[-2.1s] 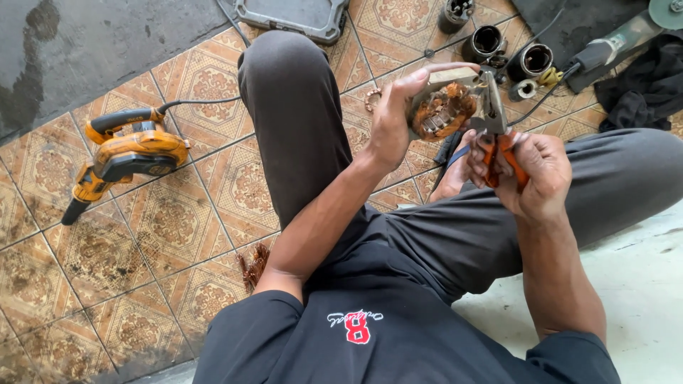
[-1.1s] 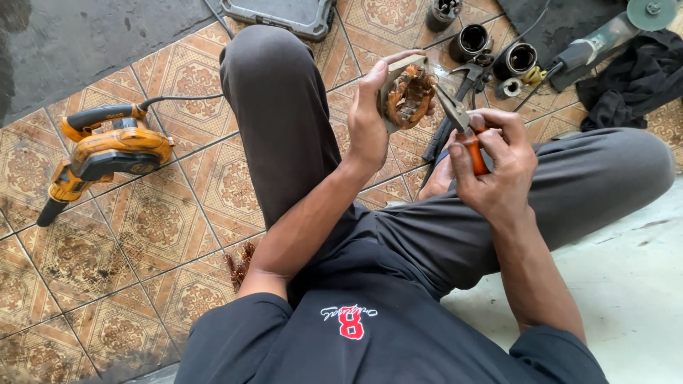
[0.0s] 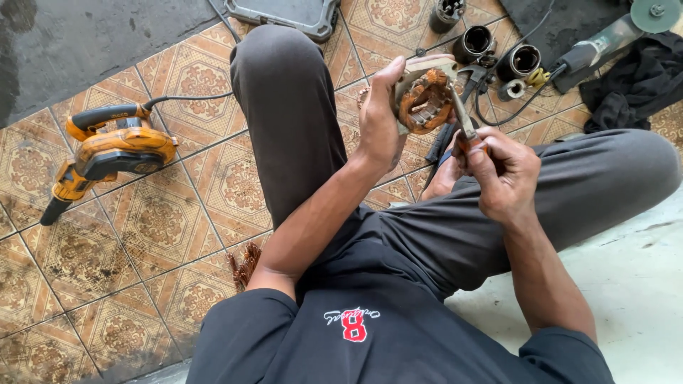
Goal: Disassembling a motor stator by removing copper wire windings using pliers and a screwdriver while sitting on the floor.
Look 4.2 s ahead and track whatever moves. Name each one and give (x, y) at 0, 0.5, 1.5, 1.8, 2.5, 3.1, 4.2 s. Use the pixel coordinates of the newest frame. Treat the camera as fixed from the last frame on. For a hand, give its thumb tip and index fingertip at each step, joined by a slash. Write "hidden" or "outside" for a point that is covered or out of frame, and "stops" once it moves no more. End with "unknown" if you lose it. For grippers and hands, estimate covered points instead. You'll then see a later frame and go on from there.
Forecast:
motor stator with copper windings: (425, 97) (444, 86) (425, 90) (427, 92) (443, 92) (451, 95) (435, 105)
orange-handled pliers: (467, 130) (480, 139) (457, 136) (455, 134) (461, 137) (483, 142) (476, 138)
left hand: (390, 69)/(424, 67) (413, 56)/(434, 39) (406, 82)/(417, 49) (414, 93)/(420, 57) (431, 92)/(430, 56) (432, 53)/(437, 48) (413, 70)/(427, 57)
right hand: (470, 152)/(462, 156) (488, 141)/(482, 176) (447, 151)/(444, 147) (443, 148)/(447, 143) (464, 156)/(449, 171) (474, 156)/(478, 154) (490, 166)/(467, 147)

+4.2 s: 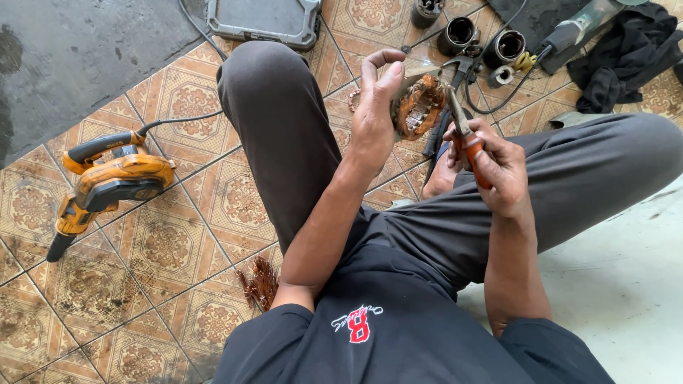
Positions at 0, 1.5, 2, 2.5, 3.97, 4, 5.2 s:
motor stator with copper windings: (417, 103) (420, 104) (428, 124) (427, 115) (404, 120) (404, 121) (406, 130)
orange-handled pliers: (463, 130) (451, 134) (456, 156) (455, 152) (443, 156) (443, 157) (449, 157)
left hand: (391, 73)/(404, 58) (414, 88)/(416, 55) (421, 112)/(443, 83) (414, 99)/(403, 68) (393, 104)/(401, 71) (394, 105)/(401, 70) (392, 99)/(400, 78)
right hand: (480, 156)/(455, 140) (463, 150)/(440, 150) (487, 154)/(453, 168) (473, 160)/(449, 172) (467, 170)/(427, 161) (468, 170)/(427, 160) (446, 178)/(462, 182)

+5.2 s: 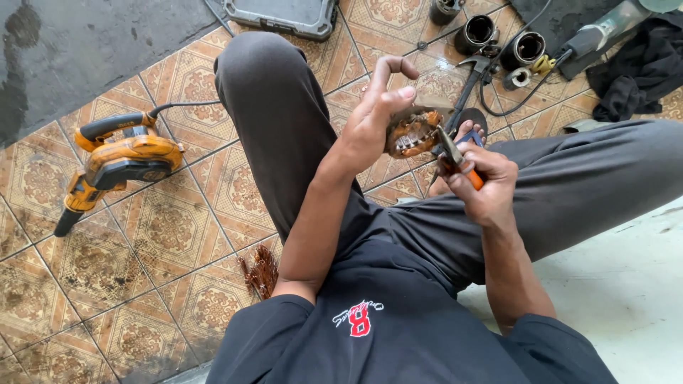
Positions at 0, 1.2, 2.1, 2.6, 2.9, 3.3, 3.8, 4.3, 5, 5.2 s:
motor stator with copper windings: (414, 128) (388, 101) (400, 100) (402, 100) (399, 103) (402, 105) (403, 100) (411, 102) (375, 97) (382, 99)
orange-handled pliers: (455, 159) (454, 129) (436, 148) (436, 154) (441, 152) (445, 140) (449, 136) (449, 142) (454, 145) (435, 150)
left hand: (403, 94)/(413, 74) (359, 63)/(393, 62) (396, 95)/(393, 58) (406, 104)/(393, 61) (395, 102)/(388, 59) (387, 85)/(391, 54) (406, 93)/(379, 53) (398, 87)/(377, 52) (335, 68)/(362, 55) (340, 70)/(369, 58)
right hand: (450, 180)/(465, 185) (464, 140)/(441, 140) (448, 158)/(427, 154) (452, 164)/(432, 175) (456, 161)/(430, 159) (440, 157)/(441, 157) (441, 154)/(454, 148) (443, 158)/(455, 165) (464, 157)/(440, 140) (443, 161)/(421, 160)

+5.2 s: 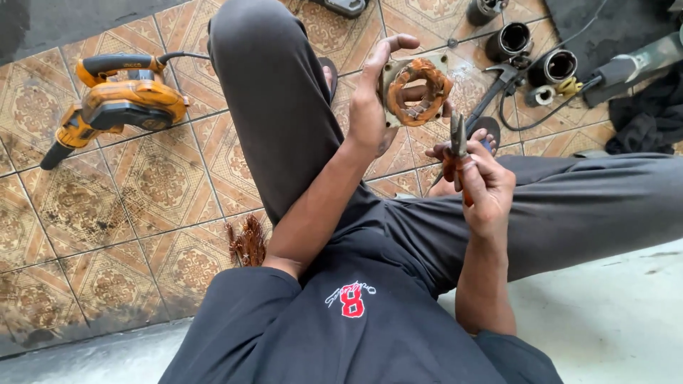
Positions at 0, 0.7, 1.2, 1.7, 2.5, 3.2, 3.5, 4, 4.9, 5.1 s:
motor stator with copper windings: (416, 91) (438, 108) (442, 112) (434, 111) (426, 104) (427, 101) (421, 95) (443, 114) (459, 117) (401, 82)
orange-handled pliers: (459, 153) (459, 144) (461, 144) (454, 147) (451, 150) (499, 178) (486, 161) (494, 148) (492, 141) (660, 210)
left hand: (380, 52)/(412, 45) (415, 70)/(436, 59) (418, 73)/(440, 64) (409, 70)/(431, 67) (416, 105)/(409, 70) (426, 122)/(394, 70) (421, 117)/(386, 67) (423, 86)/(424, 48) (441, 83)/(442, 63) (372, 56)/(387, 56)
right hand: (466, 166)/(442, 160) (459, 161)/(448, 162) (459, 160)/(451, 164) (451, 164)/(451, 162) (449, 166)/(446, 167) (494, 196)/(492, 196) (480, 187)/(492, 177) (478, 170)/(501, 153) (501, 158)/(491, 171) outside

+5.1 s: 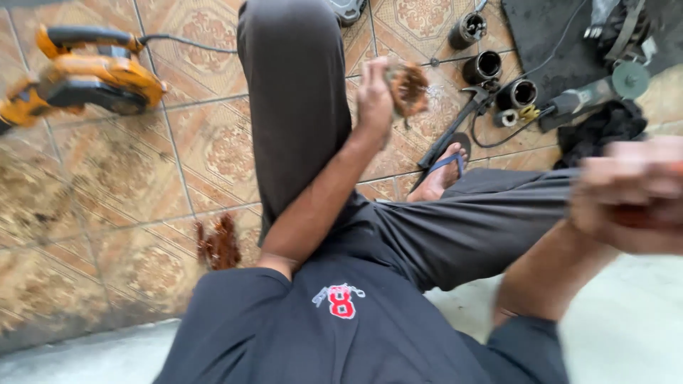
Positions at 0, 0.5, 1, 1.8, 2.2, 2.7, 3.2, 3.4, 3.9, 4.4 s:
motor stator with copper windings: (406, 90) (421, 95) (427, 98) (425, 93) (425, 92) (423, 89) (431, 97) (433, 99) (436, 107) (437, 106)
orange-handled pliers: (638, 213) (499, 130) (469, 134) (464, 140) (468, 137) (466, 134) (479, 136) stops
left hand: (381, 62)/(394, 65) (401, 77)/(399, 55) (416, 90)/(409, 60) (411, 91)/(399, 55) (414, 91)/(393, 59) (422, 92)/(395, 58) (430, 98)/(406, 62) (430, 99)/(405, 61) (415, 91)/(405, 58) (419, 95)/(407, 58)
right hand: (673, 211)/(670, 198) (495, 153)/(490, 158) (460, 158)/(473, 152) (455, 161)/(467, 152) (458, 155)/(471, 149) (458, 152)/(467, 144) (470, 158)/(476, 153) (476, 163)/(484, 155) stops

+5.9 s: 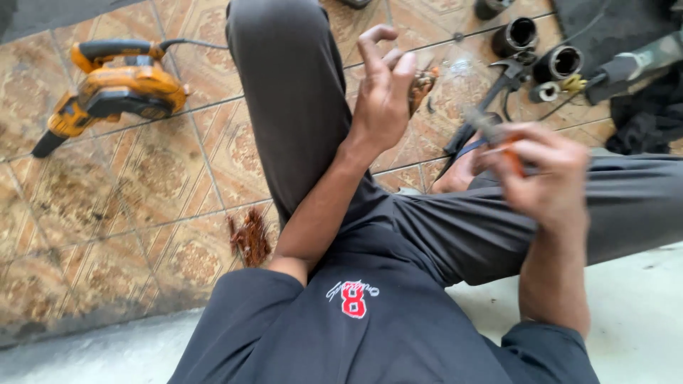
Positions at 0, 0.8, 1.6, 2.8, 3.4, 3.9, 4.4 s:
motor stator with copper windings: (422, 83) (426, 92) (433, 93) (427, 82) (425, 80) (424, 77) (431, 64)
orange-handled pliers: (495, 137) (467, 116) (467, 130) (460, 127) (457, 116) (462, 111) (459, 100)
left hand: (403, 62)/(393, 35) (412, 79)/(406, 43) (417, 78)/(403, 44) (411, 77)/(397, 43) (424, 66)/(401, 44) (420, 65)/(396, 42) (424, 53)/(401, 28)
right hand: (487, 160)/(493, 155) (455, 144)/(465, 139) (453, 160)/(464, 165) (455, 144)/(458, 139) (446, 139)/(452, 128) (453, 137)/(503, 88) (441, 116)/(451, 103)

